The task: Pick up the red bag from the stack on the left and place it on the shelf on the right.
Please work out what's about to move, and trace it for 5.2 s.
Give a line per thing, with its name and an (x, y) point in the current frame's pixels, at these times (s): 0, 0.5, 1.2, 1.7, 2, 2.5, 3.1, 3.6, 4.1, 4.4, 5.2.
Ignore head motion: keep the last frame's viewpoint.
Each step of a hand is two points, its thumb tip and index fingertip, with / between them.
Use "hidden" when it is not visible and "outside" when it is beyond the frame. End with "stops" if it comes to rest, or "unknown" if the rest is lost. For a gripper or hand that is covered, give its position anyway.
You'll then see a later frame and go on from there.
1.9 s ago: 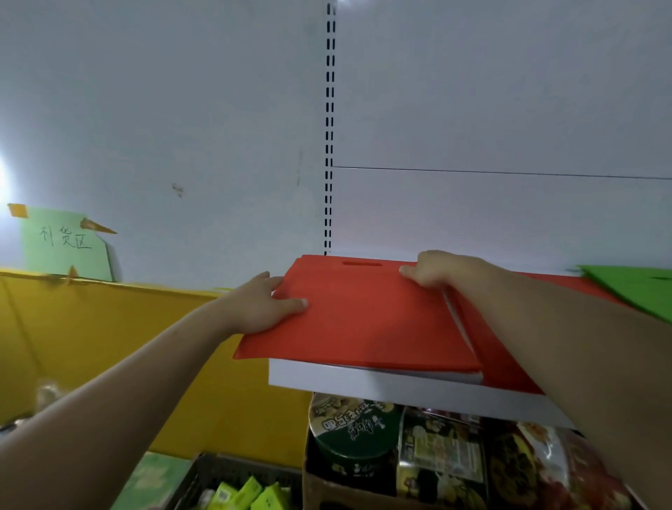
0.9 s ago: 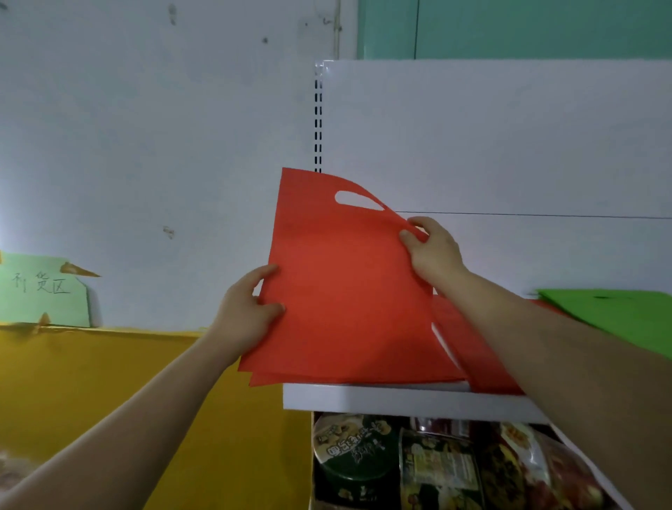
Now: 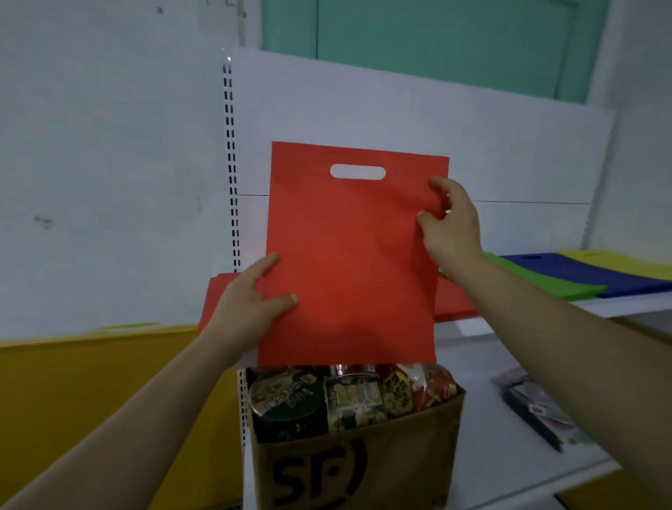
red bag with cut-out handle: (353, 258) (442, 262) (420, 261) (409, 269) (407, 288) (411, 291) (401, 292) stops
red bag with cut-out handle: (217, 294) (217, 294) (217, 294) (217, 294) (217, 294) (217, 294) (217, 294) (217, 294) (217, 294) (278, 309) (276, 305)
left hand: (295, 293)/(279, 248) (391, 285)/(382, 248) (383, 288)/(367, 248) (385, 286)/(367, 255) (397, 294)/(379, 282) (425, 318)/(397, 294) (425, 323)/(398, 297) (397, 297)/(366, 280) (282, 305)/(253, 291) (234, 309)/(214, 300) (240, 309)/(215, 296)
right hand: (425, 213)/(430, 176) (513, 225)/(514, 187) (475, 218)/(471, 193) (445, 225)/(438, 216) (425, 258)/(424, 244) (418, 284)/(416, 277) (415, 283)/(416, 278) (400, 270)/(400, 264) (335, 272)/(346, 268) (308, 279)/(326, 273) (303, 268)/(312, 268)

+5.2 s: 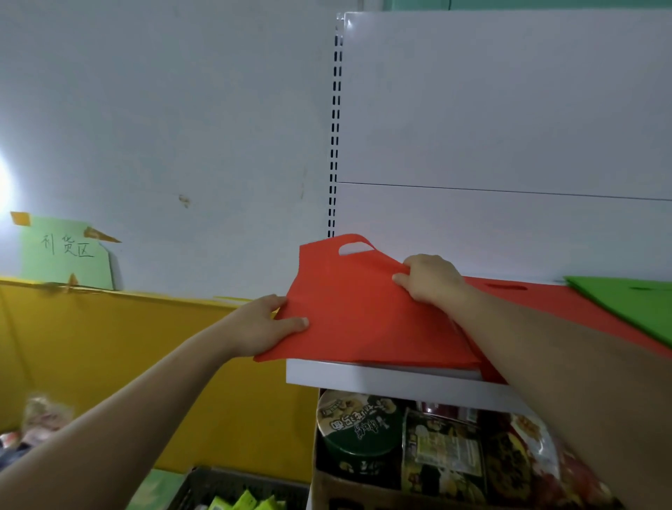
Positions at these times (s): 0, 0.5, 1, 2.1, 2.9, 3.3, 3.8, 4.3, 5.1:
red bag with cut-out handle: (362, 307) (349, 272) (355, 282) outside (577, 297) (537, 326) (546, 330) (534, 321) (534, 321)
left hand: (311, 313)/(292, 292) (276, 303)/(278, 249) (270, 305)/(275, 249) (653, 393)/(632, 309) (516, 312)/(489, 267) (513, 335)/(473, 308) (567, 386)/(512, 324) (576, 400)/(518, 330) (412, 330)/(375, 306)
right hand: (395, 273)/(407, 274) (407, 231)/(430, 200) (444, 229)/(469, 173) outside (653, 251)/(649, 219) (574, 299)/(578, 284) (568, 319)/(563, 312) (562, 319)/(560, 308) (467, 284)/(470, 275)

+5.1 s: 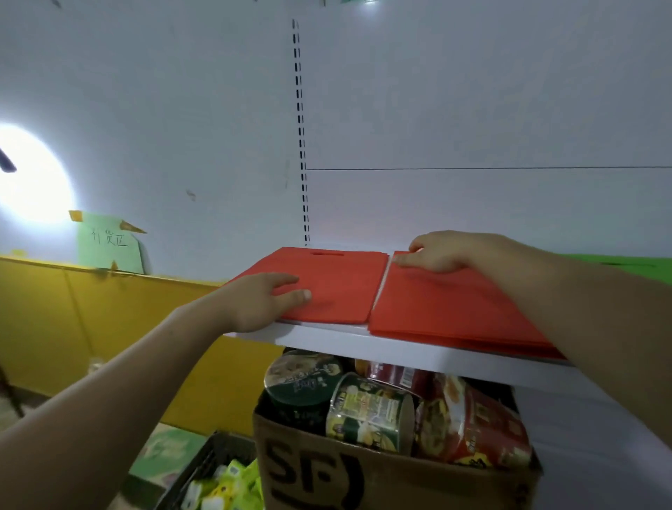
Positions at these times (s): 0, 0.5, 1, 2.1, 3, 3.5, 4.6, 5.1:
red bag with cut-out handle: (315, 284) (315, 284) (300, 284) (235, 221) (654, 388) (496, 276) (481, 295) (473, 294)
left hand: (312, 291)/(299, 274) (246, 278)/(250, 266) (254, 291)/(255, 270) (189, 264)/(173, 225) (423, 386)/(431, 311) (416, 299)/(398, 244) (439, 333)/(423, 294) (456, 323)/(417, 281)
right hand: (392, 255)/(412, 250) (333, 265)/(366, 257) (337, 266)/(357, 268) (321, 224)/(342, 174) outside (607, 269)/(630, 207) (499, 289)/(512, 286) (505, 284)/(515, 272)

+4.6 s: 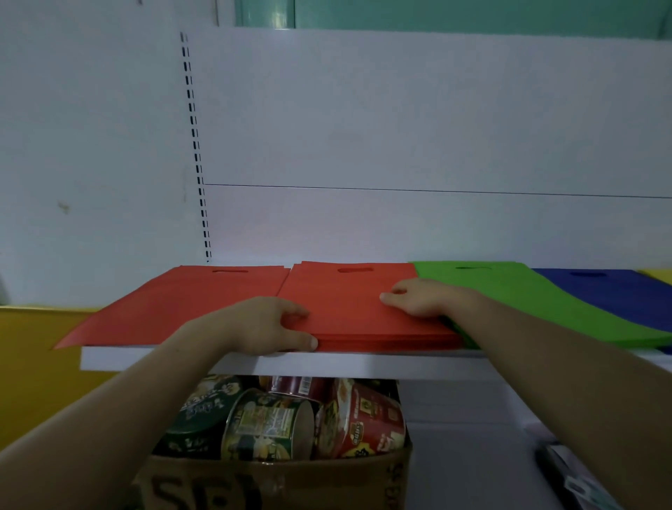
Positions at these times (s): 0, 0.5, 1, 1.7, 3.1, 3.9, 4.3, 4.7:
red bag with cut-out handle: (189, 302) (189, 302) (189, 302) (202, 306) (138, 270) (341, 293) (351, 275) (341, 263)
left hand: (320, 340)/(312, 305) (331, 330)/(306, 293) (241, 320)/(224, 286) (117, 307)/(124, 290) (37, 301)/(46, 254) (233, 338)/(229, 270) (248, 305)/(242, 249) (263, 286)/(258, 237)
right hand: (378, 295)/(392, 291) (382, 290)/(393, 278) (320, 277)/(334, 265) (243, 278)/(269, 276) (206, 248)/(219, 209) (440, 263)/(471, 200) (438, 242)/(465, 190) (403, 233)/(422, 193)

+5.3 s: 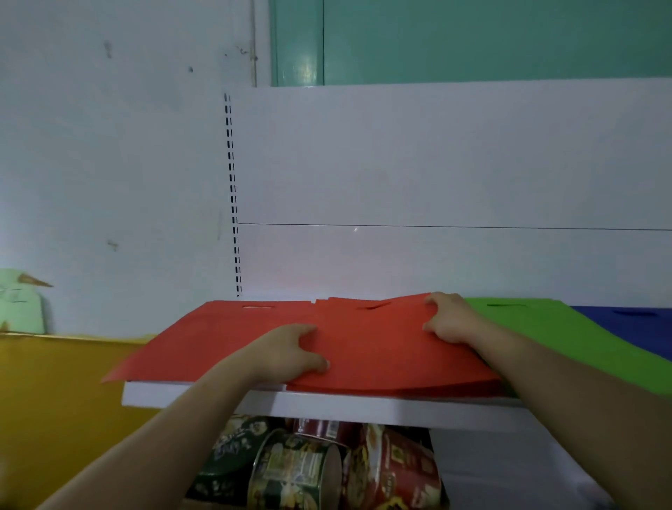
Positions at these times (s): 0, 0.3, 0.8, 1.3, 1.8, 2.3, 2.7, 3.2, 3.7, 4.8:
red bag with cut-out handle: (215, 338) (215, 338) (215, 338) (215, 338) (215, 338) (215, 338) (219, 342) (204, 322) (190, 295) (387, 321)
left hand: (333, 360)/(319, 319) (340, 357)/(333, 325) (349, 382)/(342, 342) (324, 341)/(306, 314) (210, 345)/(201, 319) (144, 343)/(149, 323) (161, 351)/(165, 333) (161, 353)/(162, 321) (115, 323)/(135, 280) (293, 348)/(297, 292)
right hand: (423, 326)/(425, 299) (424, 331)/(429, 303) (412, 334)/(419, 330) (376, 302)/(384, 288) (290, 303)/(307, 289) (257, 315)/(284, 311) (260, 320)/(286, 316) (254, 293)/(266, 285) (259, 279)/(288, 253) (480, 278)/(482, 243)

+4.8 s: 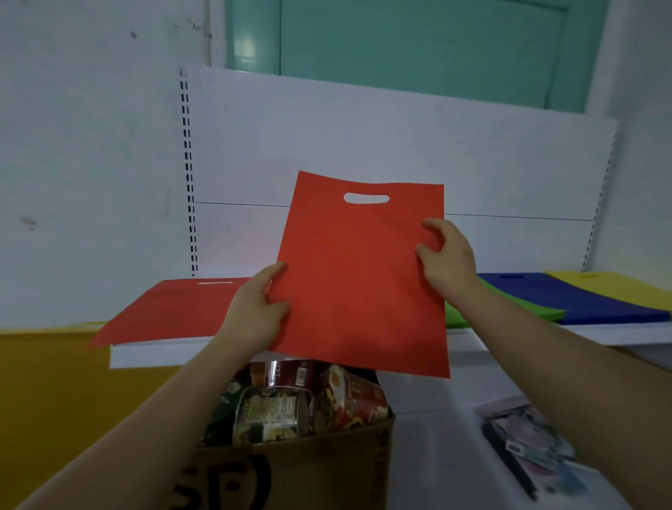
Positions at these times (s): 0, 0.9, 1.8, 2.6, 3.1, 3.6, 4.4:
red bag with cut-out handle: (360, 274) (346, 279) (351, 298) (335, 293) stops
red bag with cut-out handle: (178, 309) (178, 309) (178, 309) (178, 309) (201, 308) (191, 307) (141, 269)
left hand: (284, 302)/(283, 257) (301, 299)/(289, 267) (317, 331)/(308, 308) (223, 315)/(205, 297) (142, 313)/(130, 306) (128, 326)/(127, 293) (66, 328)/(69, 280)
right hand: (421, 244)/(422, 219) (391, 256)/(390, 239) (366, 296)/(370, 295) (290, 284)/(299, 275) (240, 291)/(261, 289) (229, 284)/(252, 258) (209, 241)/(212, 204)

